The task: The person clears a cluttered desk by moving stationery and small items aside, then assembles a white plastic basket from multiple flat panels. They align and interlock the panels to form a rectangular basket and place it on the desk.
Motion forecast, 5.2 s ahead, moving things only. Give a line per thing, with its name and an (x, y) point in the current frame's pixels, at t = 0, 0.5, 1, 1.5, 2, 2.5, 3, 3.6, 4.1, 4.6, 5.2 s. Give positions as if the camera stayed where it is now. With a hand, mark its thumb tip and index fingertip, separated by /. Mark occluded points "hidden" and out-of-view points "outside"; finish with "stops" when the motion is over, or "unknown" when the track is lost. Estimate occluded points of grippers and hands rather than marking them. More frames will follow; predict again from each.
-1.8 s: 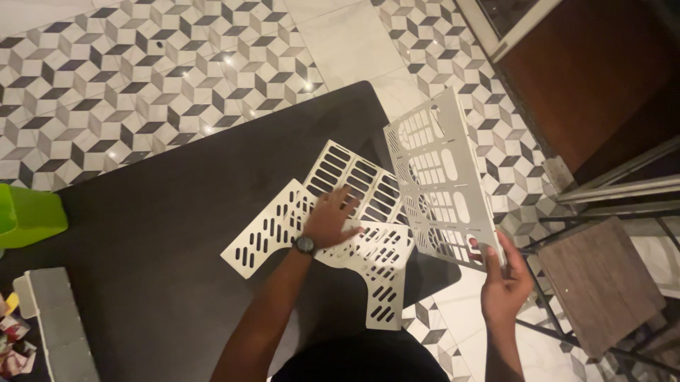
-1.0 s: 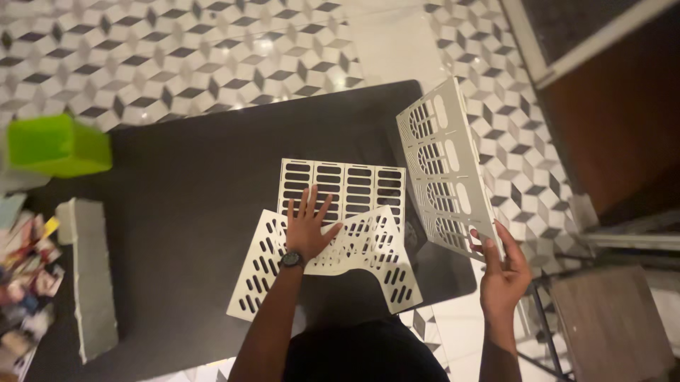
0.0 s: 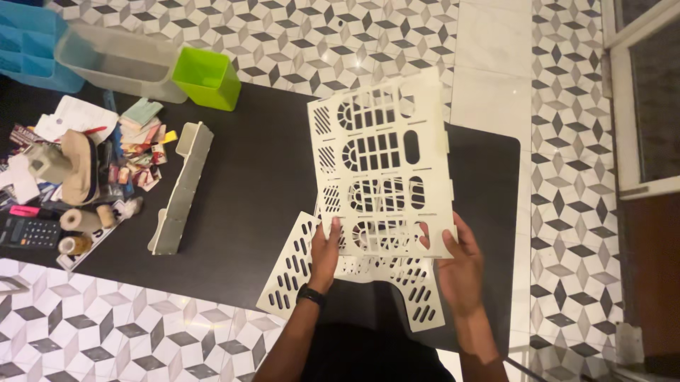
white panel with arched cutouts: (382, 170) (383, 204) (394, 221) (309, 217) (272, 201) (282, 209) (275, 202) (255, 190) (261, 194) (252, 199) (144, 171)
narrow white compartment tray: (182, 189) (182, 189) (182, 189) (182, 189) (182, 189) (180, 181) (166, 185) (165, 183) (130, 158) (132, 156) (115, 114)
left hand: (335, 220)/(341, 217) (326, 251)/(320, 246) (338, 284)/(323, 259) (240, 274)/(243, 261) (136, 260)/(116, 249) (129, 224)/(117, 211) (104, 230)/(102, 217) (92, 231)/(91, 215) (60, 228)/(49, 213) (61, 213)/(38, 203) (70, 238)/(35, 233)
right hand: (448, 233)/(446, 212) (442, 273)/(434, 266) (431, 273)/(418, 266) (351, 252)/(348, 242) (294, 230)/(296, 222) (298, 237)/(303, 229) (288, 232)/(292, 225) (262, 221)/(268, 213) (268, 222)/(274, 214) (263, 224)/(266, 216) (217, 188)/(234, 176)

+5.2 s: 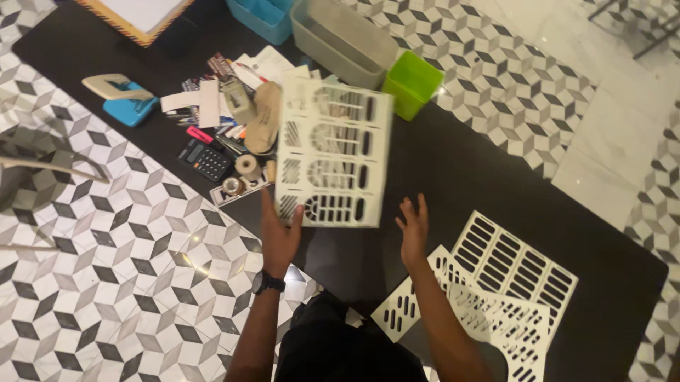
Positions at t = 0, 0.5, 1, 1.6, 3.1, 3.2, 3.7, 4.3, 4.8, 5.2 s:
white panel with arched cutouts: (335, 155) (344, 160) (368, 169) stops
white L-shaped slotted side panel: (521, 327) (521, 327) (521, 327) (527, 314) (569, 272) (572, 283) (610, 334) (659, 359) (594, 335) (568, 312)
white L-shaped slotted side panel: (430, 284) (430, 284) (430, 284) (438, 266) (507, 299) (507, 299) (507, 299) (507, 299) (515, 250) (498, 231)
white rectangular slotted base panel: (512, 271) (512, 271) (512, 271) (512, 271) (512, 271) (512, 271) (512, 271) (512, 271) (523, 238) (523, 222)
left hand: (299, 207)/(266, 188) (368, 239)/(370, 226) (460, 286)/(463, 274) (487, 308)/(491, 295) (569, 298)/(568, 300) (568, 305)/(566, 306) (538, 334)/(536, 295) (531, 298)/(536, 263) (545, 300)/(563, 284) (541, 279)/(559, 272)
right hand: (412, 205)/(417, 196) (445, 270)/(438, 263) (504, 319)/(498, 314) (548, 346)/(576, 339) (633, 356)/(620, 359) (602, 361)/(609, 352) (619, 367)/(616, 359) outside (635, 359)/(633, 354) (606, 338)/(604, 334)

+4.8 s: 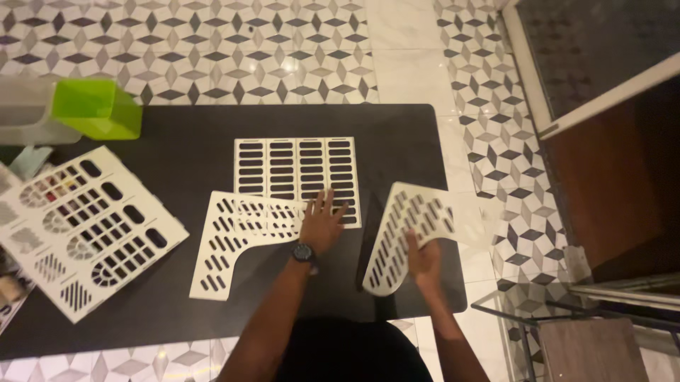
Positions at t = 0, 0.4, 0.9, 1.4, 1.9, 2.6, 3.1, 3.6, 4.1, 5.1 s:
white L-shaped slotted side panel: (414, 218) (385, 212) (383, 207) (381, 205) (380, 202) (380, 199) (376, 187) (369, 161) (368, 131) (364, 110)
white L-shaped slotted side panel: (232, 221) (226, 209) (234, 189) stops
white rectangular slotted base panel: (296, 184) (289, 169) (297, 152) stops
left hand: (342, 226)/(346, 201) (337, 207)/(347, 190) (340, 191)/(350, 176) (342, 189)/(351, 176) (341, 188)/(351, 176) (340, 189)/(351, 175) (340, 189)/(350, 176) stops
right hand: (410, 230)/(415, 224) (382, 229)/(385, 225) (377, 224)/(384, 229) (375, 226)/(379, 227) (376, 222)/(381, 229) (375, 218)/(381, 221) (370, 206)/(376, 210) (363, 181)/(367, 178) (363, 151)/(366, 137) (353, 120)/(361, 111)

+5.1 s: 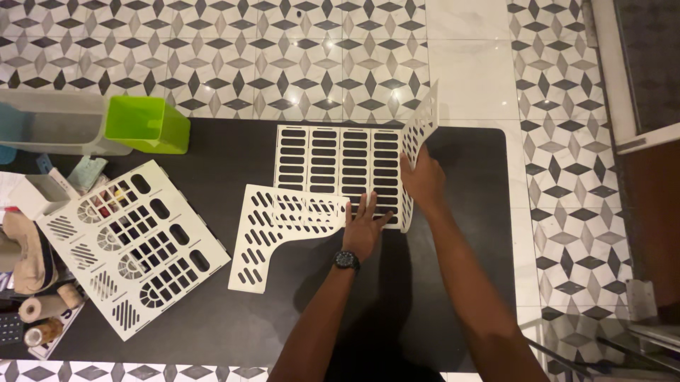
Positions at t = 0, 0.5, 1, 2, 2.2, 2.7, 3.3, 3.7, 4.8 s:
white L-shaped slotted side panel: (415, 140) (413, 137) (404, 134) (420, 148) (417, 148) (395, 159) stops
white L-shaped slotted side panel: (265, 211) (265, 211) (265, 211) (265, 211) (265, 211) (265, 211) (262, 225) (256, 227) (319, 242)
left hand: (380, 225)/(391, 212) (381, 224)/(391, 211) (379, 223)/(390, 210) (361, 237)/(361, 214) (355, 236)/(353, 215) (299, 266)/(290, 247) (273, 284)/(239, 268) (265, 289)/(230, 270) (189, 321)/(229, 303)
right hand: (403, 154)/(412, 143) (405, 170)/(409, 175) (393, 170)/(406, 169) (408, 217)/(410, 212) (405, 218)/(409, 215) (375, 270)/(389, 251) (331, 275)/(331, 256) (332, 277)/(331, 259) (352, 260)/(352, 260)

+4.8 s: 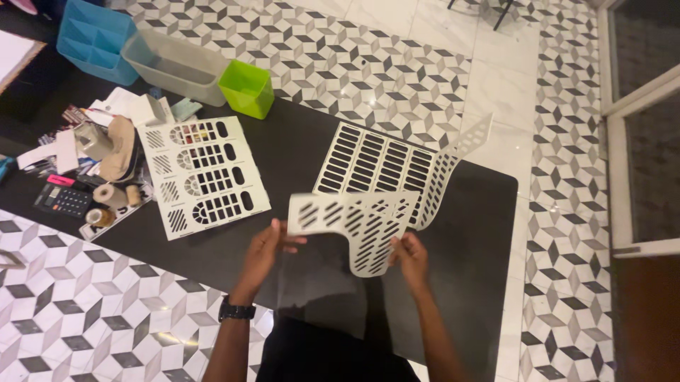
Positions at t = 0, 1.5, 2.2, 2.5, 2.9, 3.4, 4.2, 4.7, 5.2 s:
white L-shaped slotted side panel: (370, 218) (329, 212) (334, 220) (337, 203) (315, 205) (315, 208) (325, 159) (333, 140) (337, 136)
left hand: (275, 222)/(301, 227) (315, 238)/(319, 217) (333, 221)/(335, 197) (322, 232)/(326, 210) (304, 235)/(306, 210) (305, 224)/(307, 202) (317, 181)/(319, 161) (327, 160)/(327, 146) (334, 150)/(333, 139)
right hand: (394, 240)/(393, 242) (368, 231)/(379, 208) (369, 234)/(380, 209) (368, 233)/(379, 208) (367, 235)/(383, 210) (365, 237)/(382, 209) (368, 236)/(376, 212) (375, 235)/(377, 212) (377, 239)/(377, 213)

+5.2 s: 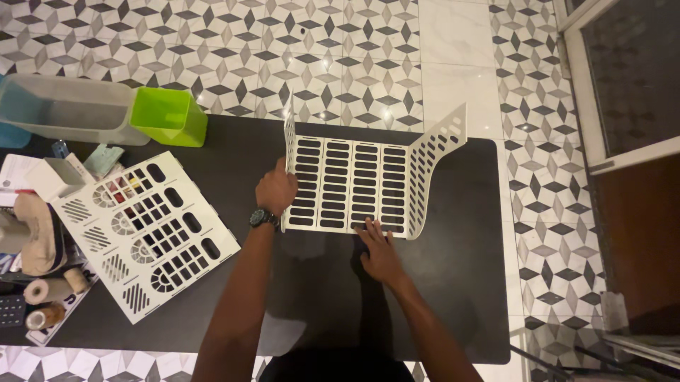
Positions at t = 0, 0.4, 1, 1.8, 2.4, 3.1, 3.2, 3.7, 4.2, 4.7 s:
white panel with arched cutouts: (148, 233) (148, 233) (148, 233) (148, 233) (148, 233) (148, 233) (139, 230) (140, 238) (103, 251) (145, 256)
left hand: (290, 174)/(286, 160) (295, 165)/(284, 154) (299, 255)/(273, 236) (247, 312)/(240, 295) (198, 375)/(192, 357) (105, 330)/(79, 329) (99, 322)/(85, 317) (90, 310)/(90, 302) (49, 325)/(53, 307) (57, 348)/(74, 329)
right hand: (364, 256)/(357, 228) (363, 254)/(358, 228) (360, 256)/(358, 229) (314, 274)/(314, 260) (290, 309)/(285, 302) (213, 303)/(212, 296) (191, 309)/(192, 302) (140, 330)/(144, 318) (29, 375)/(24, 337) (106, 340)/(109, 314)

